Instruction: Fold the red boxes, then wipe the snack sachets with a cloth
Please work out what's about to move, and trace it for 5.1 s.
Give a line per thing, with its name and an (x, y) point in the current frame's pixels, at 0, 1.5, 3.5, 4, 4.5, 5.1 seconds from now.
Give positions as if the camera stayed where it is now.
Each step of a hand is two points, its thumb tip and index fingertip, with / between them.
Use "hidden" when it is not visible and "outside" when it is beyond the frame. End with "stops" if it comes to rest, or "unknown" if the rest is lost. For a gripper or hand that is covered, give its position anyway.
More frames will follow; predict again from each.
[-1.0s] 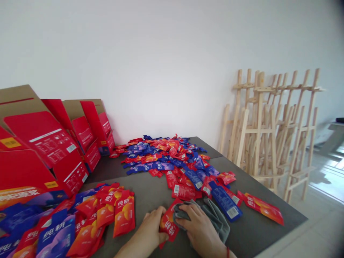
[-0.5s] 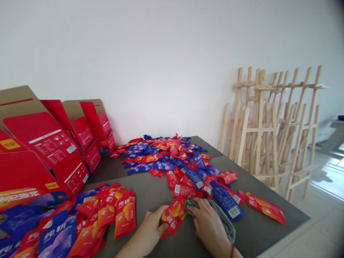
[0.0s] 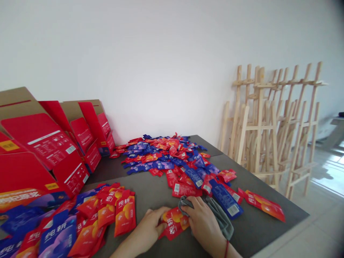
red snack sachet: (174, 221) (174, 218) (121, 201) stops
red snack sachet: (186, 191) (186, 191) (186, 191) (185, 191) (173, 198) (181, 218)
left hand: (164, 227)/(174, 215) (165, 218)/(169, 210) (98, 227)/(111, 216) (173, 202)/(179, 190) (170, 199)/(170, 201) (172, 206)/(177, 196)
right hand: (191, 216)/(179, 210) (196, 226)/(182, 214) (197, 210)/(187, 202) (198, 211)/(190, 211) (204, 217)/(191, 209) (191, 217)/(179, 215)

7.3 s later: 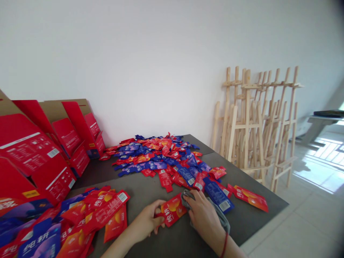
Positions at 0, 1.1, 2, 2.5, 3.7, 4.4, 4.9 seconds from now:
grey cloth: (211, 208) (204, 215) (209, 209) (209, 210) (209, 209) (208, 209) (205, 209)
red snack sachet: (174, 209) (171, 211) (147, 212) (119, 222) (112, 220) stops
red snack sachet: (165, 179) (165, 179) (165, 179) (165, 179) (169, 194) (178, 205) (175, 213)
left hand: (165, 221)/(169, 208) (163, 220)/(167, 214) (129, 219)/(141, 202) (143, 212)/(145, 197) (171, 213)/(172, 205) (180, 215)/(182, 207) (171, 199)/(169, 186)
right hand: (192, 210)/(181, 199) (180, 225)/(167, 216) (194, 208)/(185, 196) (194, 208)/(184, 196) (193, 207)/(184, 196) (192, 214)/(178, 198) (190, 217)/(175, 216)

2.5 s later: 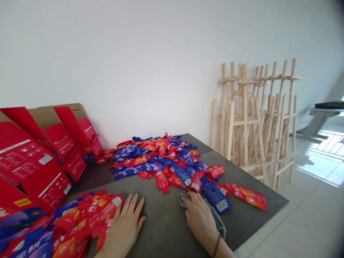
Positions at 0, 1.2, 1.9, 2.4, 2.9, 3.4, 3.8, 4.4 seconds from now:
grey cloth: (206, 211) (207, 210) (205, 210) (202, 211) (206, 213) (199, 217) (210, 212) (203, 213)
red snack sachet: (161, 181) (164, 197) (174, 207) (171, 215) (167, 213) (164, 218) (170, 218) (168, 217)
left hand: (139, 216)/(141, 200) (168, 216)/(169, 208) (177, 218)/(179, 209) (168, 201)/(166, 188) (164, 199)/(162, 197) (157, 215)/(156, 215) (156, 223)/(154, 220) (158, 220)/(156, 219)
right hand: (191, 210)/(181, 198) (190, 209)/(181, 197) (189, 216)/(174, 200) (186, 220)/(172, 219) (196, 223)/(184, 221) (174, 221)/(163, 213) (195, 213)/(184, 201) (187, 215)/(175, 206)

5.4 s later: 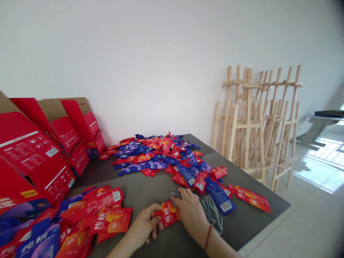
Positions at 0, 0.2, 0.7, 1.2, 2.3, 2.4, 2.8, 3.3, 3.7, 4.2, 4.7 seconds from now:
grey cloth: (205, 210) (210, 207) (209, 215) (204, 201) (210, 227) (211, 225) (215, 224) (219, 219) (212, 220) (216, 215) (216, 213)
red snack sachet: (170, 213) (174, 210) (171, 207) (179, 221) (176, 224) (175, 225) (177, 226) (179, 225) (174, 230) (139, 227) (105, 224)
left hand: (164, 217)/(164, 214) (163, 215)/(163, 213) (163, 214)/(161, 214) (161, 223)/(163, 226) (161, 230)/(159, 237) (160, 229)/(159, 238) (160, 229)/(158, 239) (162, 231)/(160, 239) (162, 230)/(172, 233) unknown
right hand: (179, 202)/(171, 198) (195, 204)/(186, 195) (190, 218)/(178, 214) (202, 206)/(191, 194) (176, 244)/(170, 240) (182, 238)/(174, 235) (190, 229)/(180, 224) (204, 217)/(192, 211) (184, 219)/(175, 217) (192, 210)/(183, 204) (194, 213)/(183, 204)

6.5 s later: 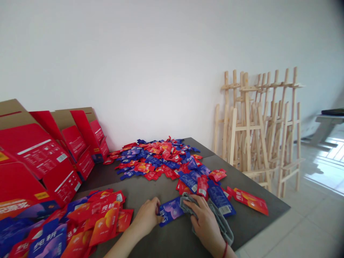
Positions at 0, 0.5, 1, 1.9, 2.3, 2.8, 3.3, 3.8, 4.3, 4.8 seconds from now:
grey cloth: (212, 214) (211, 213) (204, 216) (210, 220) (212, 215) (209, 213) (212, 218) (214, 218) (204, 223) (210, 218)
blue snack sachet: (171, 211) (169, 210) (168, 218) (171, 215) (173, 213) (171, 214) (174, 214) (174, 215) (170, 210) (170, 222)
left hand: (159, 221)/(160, 209) (160, 222)/(164, 211) (164, 225)/(170, 213) (166, 220)/(169, 213) (166, 220)/(170, 213) (163, 222)/(166, 214) (159, 232)/(170, 225) (160, 227)/(159, 224) (160, 226)/(162, 221) (156, 229)/(159, 229)
right hand: (195, 217)/(183, 202) (193, 212)/(184, 202) (178, 220)/(169, 210) (192, 228)/(178, 218) (193, 218)/(183, 204) (188, 211)/(179, 197) (195, 216)/(184, 201) (195, 216)/(188, 203) (180, 227)/(167, 211) (193, 215)/(183, 201)

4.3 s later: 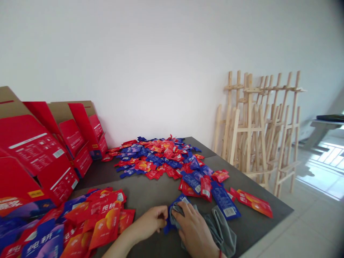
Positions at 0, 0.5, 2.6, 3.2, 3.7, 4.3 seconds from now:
grey cloth: (210, 225) (216, 220) (218, 224) (217, 222) (218, 225) (211, 214)
blue snack sachet: (175, 211) (176, 224) (115, 192) (121, 209) stops
blue snack sachet: (192, 182) (192, 182) (192, 182) (193, 183) (174, 206) (177, 240)
left hand: (164, 227)/(166, 222) (160, 230)/(162, 230) (120, 206)/(124, 207) (184, 182)/(191, 181) (168, 207)/(165, 215) (164, 236)/(159, 243)
right hand: (184, 228)/(171, 212) (197, 216)/(187, 201) (194, 226)/(186, 215) (196, 225)/(187, 214) (198, 222)/(187, 212) (193, 203)/(185, 196)

